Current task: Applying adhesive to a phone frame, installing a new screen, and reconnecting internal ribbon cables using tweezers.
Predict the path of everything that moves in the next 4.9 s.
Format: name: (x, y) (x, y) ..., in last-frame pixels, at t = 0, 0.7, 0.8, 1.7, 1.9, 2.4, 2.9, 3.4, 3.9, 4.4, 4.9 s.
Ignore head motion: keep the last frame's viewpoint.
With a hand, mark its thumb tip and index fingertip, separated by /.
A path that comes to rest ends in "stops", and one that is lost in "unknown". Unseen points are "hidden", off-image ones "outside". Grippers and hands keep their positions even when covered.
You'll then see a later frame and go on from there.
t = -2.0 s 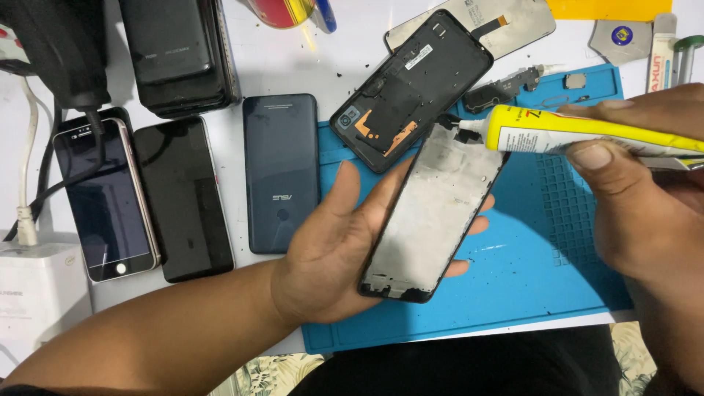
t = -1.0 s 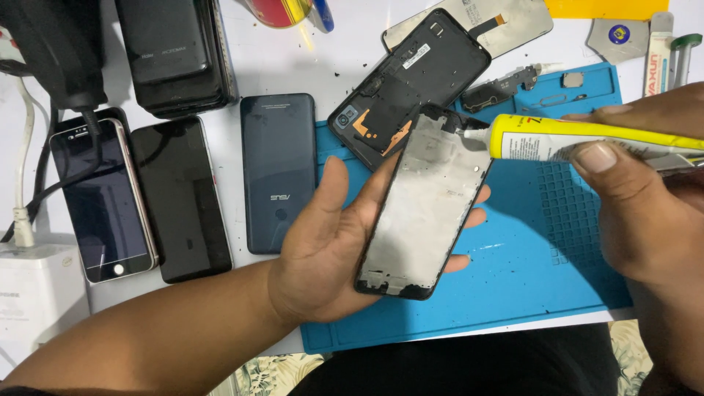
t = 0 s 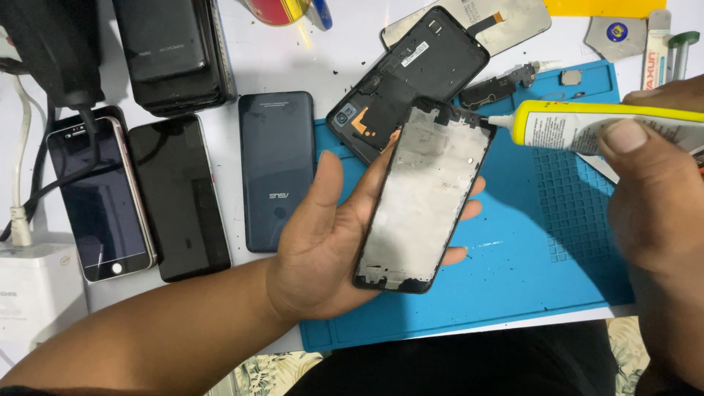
yellow and white adhesive tube: (600, 124) (600, 128) (600, 129) (586, 152) (583, 155) (575, 172) (564, 193) (538, 215) (516, 234) (505, 246) (500, 249)
phone frame with silver plate and battery: (425, 196) (423, 193) (422, 193) (421, 192) (421, 193) (419, 191) (415, 188) (409, 183) (397, 177) (387, 171) (383, 169)
left hand: (325, 159)/(425, 131) (323, 161)/(426, 132) (322, 161)/(428, 132) (322, 160)/(427, 134) (324, 158)/(426, 133) (320, 158)/(420, 131) (318, 155)/(422, 128) (313, 151)/(419, 125) (310, 145)/(405, 115) (303, 148)/(391, 112) (304, 146)/(389, 110)
right hand: (611, 124)/(625, 83) (605, 129)/(623, 104) (605, 128)/(632, 106) (595, 151)/(606, 117) (591, 152)/(611, 124) (574, 164)/(582, 143) (547, 192)/(550, 166) (520, 213)/(519, 187) (501, 240)/(507, 212) (488, 250)/(496, 229) (486, 257)/(492, 230)

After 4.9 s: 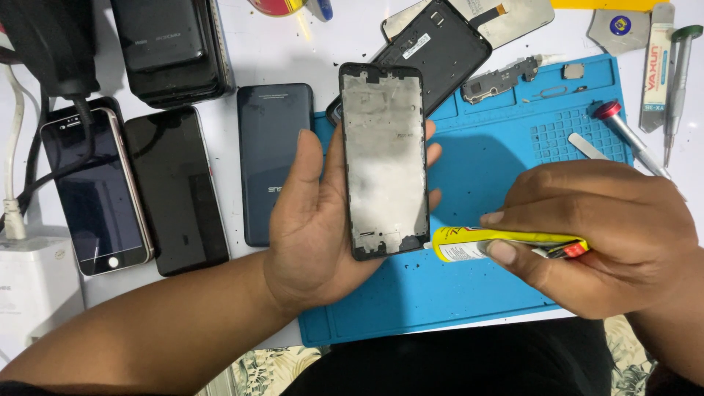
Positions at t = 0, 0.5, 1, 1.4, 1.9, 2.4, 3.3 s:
yellow and white adhesive tube: (504, 241) (481, 247) (462, 257) (454, 259) (623, 140) (692, 65) (630, 36)
phone frame with silver plate and battery: (385, 161) (387, 160) (392, 162) (399, 166) (393, 162) (385, 161) (392, 166)
left hand: (304, 136)/(391, 101) (309, 137)/(392, 103) (313, 138)/(397, 108) (319, 138)/(404, 107) (307, 137)/(396, 105) (291, 134)/(389, 98) (298, 132)/(399, 101)
right hand: (490, 249)/(496, 222) (477, 263)/(476, 228) (474, 280)/(461, 236) (466, 275)/(452, 246) (630, 141)/(645, 61) (687, 22)/(668, 12) (620, 31)/outside

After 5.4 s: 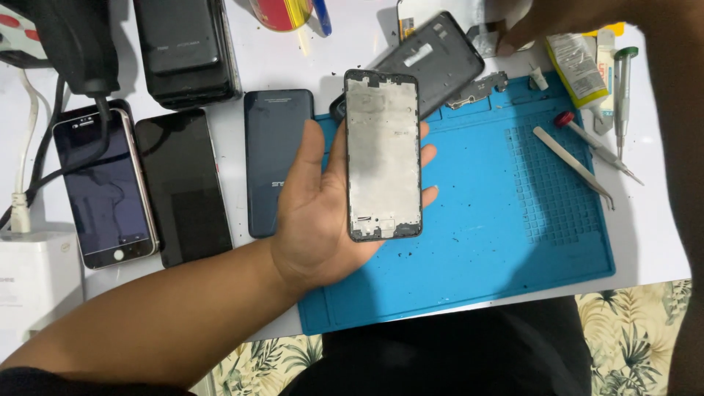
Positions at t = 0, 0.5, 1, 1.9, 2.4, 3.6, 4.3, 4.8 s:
phone frame with silver plate and battery: (383, 155) (384, 156) (381, 156) (383, 156) (389, 157) (384, 151) (392, 155) (399, 156)
replacement screen with ribbon cable: hidden hidden (610, 188) (595, 197) (574, 199) (473, 230) (456, 225) (449, 216)
left hand: (307, 127)/(390, 103) (309, 130)/(388, 105) (303, 131)/(382, 104) (314, 136)/(382, 105) (348, 145)/(381, 105) (348, 161)/(370, 99) (364, 177)/(364, 92) (381, 194)/(350, 90)

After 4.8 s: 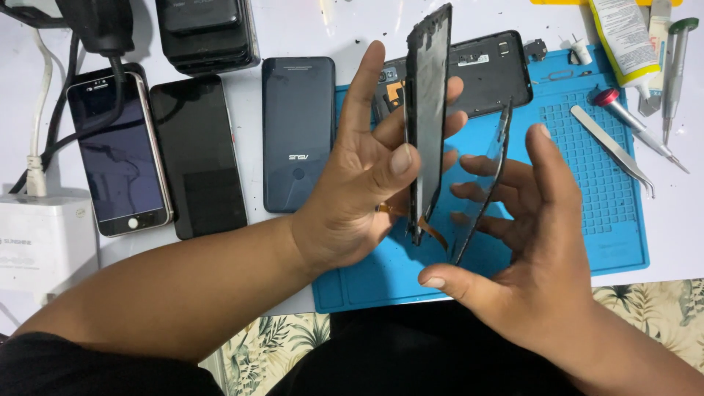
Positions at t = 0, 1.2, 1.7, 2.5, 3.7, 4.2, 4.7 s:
phone frame with silver plate and battery: (428, 121) (434, 135) (441, 150) (449, 183) (445, 201) (444, 195) (448, 196)
replacement screen with ribbon cable: (482, 187) (505, 193) (536, 161) (545, 170) (452, 201) (451, 186) (457, 191)
left hand: (410, 158)/(376, 49) (420, 164)/(396, 57) (431, 184)/(408, 61) (447, 211)/(443, 129) (457, 231)/(454, 139) (455, 221)/(463, 136) (450, 209)/(454, 134)
right hand: (433, 287)/(536, 135) (472, 304)/(583, 125) (478, 276)/(560, 114) (512, 277)/(584, 101) (453, 297)/(466, 135) (459, 292)/(460, 157) (466, 324)/(457, 171)

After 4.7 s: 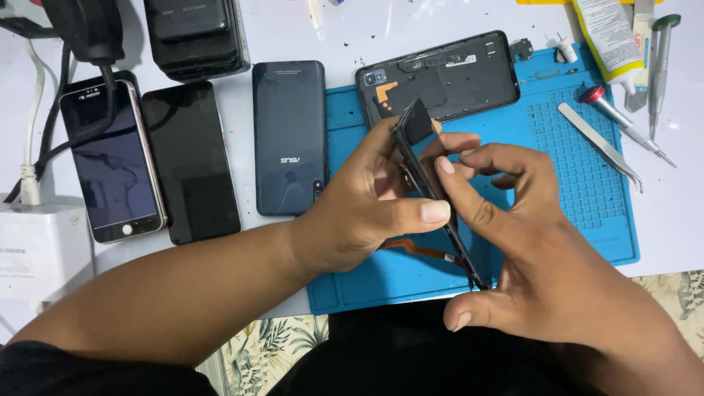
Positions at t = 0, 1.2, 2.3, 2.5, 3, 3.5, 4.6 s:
phone frame with silver plate and battery: (436, 195) (407, 167) (434, 126) (439, 144) (460, 168) (456, 208) (461, 218)
replacement screen with ribbon cable: (444, 189) (419, 158) hidden hidden hidden hidden hidden
left hand: (438, 207)/(440, 134) (386, 133)/(407, 102) (422, 151)/(409, 100) (433, 171)/(414, 109) (429, 175)/(417, 141) (417, 197)/(432, 160) (448, 281)/(471, 196)
right hand: (457, 321)/(444, 170) (457, 284)/(479, 242) (504, 214)/(521, 153) (493, 244)/(514, 156) (485, 245)/(517, 148) (523, 253)/(519, 156) (538, 206)/(529, 184)

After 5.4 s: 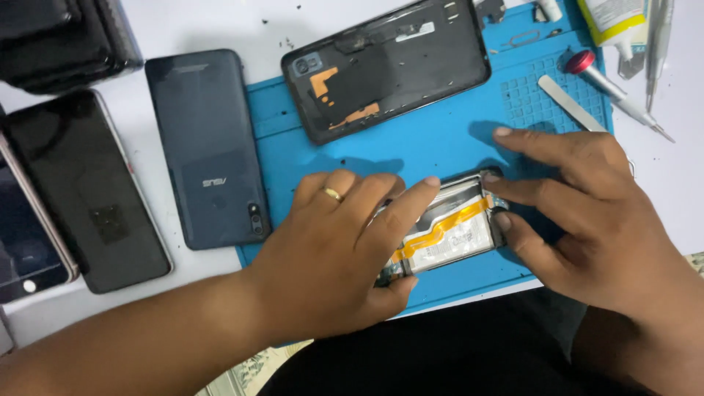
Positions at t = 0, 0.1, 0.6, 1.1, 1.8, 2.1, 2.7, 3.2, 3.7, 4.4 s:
phone frame with silver plate and battery: (424, 229) (420, 232) (421, 231) (416, 232) (416, 232) (410, 234) (419, 225) (423, 229) (427, 226) (429, 226)
left hand: (409, 276)/(429, 185) (406, 276)/(429, 181) (412, 266)/(435, 179) (412, 273)/(422, 171) (407, 269)/(421, 168) (404, 259)/(420, 172) (414, 265)/(420, 172) (400, 234)/(390, 198) (364, 199)/(372, 204) (378, 196)/(379, 201)
right hand: (500, 228)/(491, 186) (511, 216)/(492, 201) (455, 284)/(434, 218) (440, 293)/(417, 219) (445, 287)/(422, 219) (423, 294)/(415, 221) (445, 326)/(413, 245) (511, 222)/(496, 177) (532, 219)/(531, 192) (521, 200)/(512, 185)

